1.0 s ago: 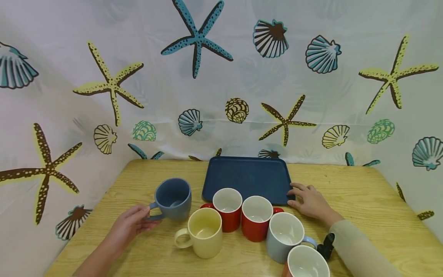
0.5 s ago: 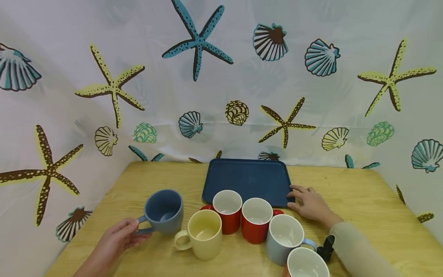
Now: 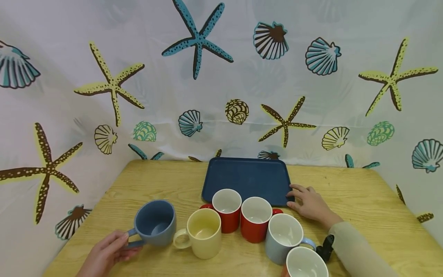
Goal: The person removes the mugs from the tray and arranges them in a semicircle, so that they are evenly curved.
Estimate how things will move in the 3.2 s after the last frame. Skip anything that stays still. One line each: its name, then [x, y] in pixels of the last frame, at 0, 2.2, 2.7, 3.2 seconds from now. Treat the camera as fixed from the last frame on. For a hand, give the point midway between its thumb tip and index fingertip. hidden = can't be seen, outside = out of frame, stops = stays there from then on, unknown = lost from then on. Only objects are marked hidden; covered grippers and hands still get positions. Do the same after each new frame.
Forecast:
dark blue mug: [155, 223] hidden [176, 258] [175, 258]

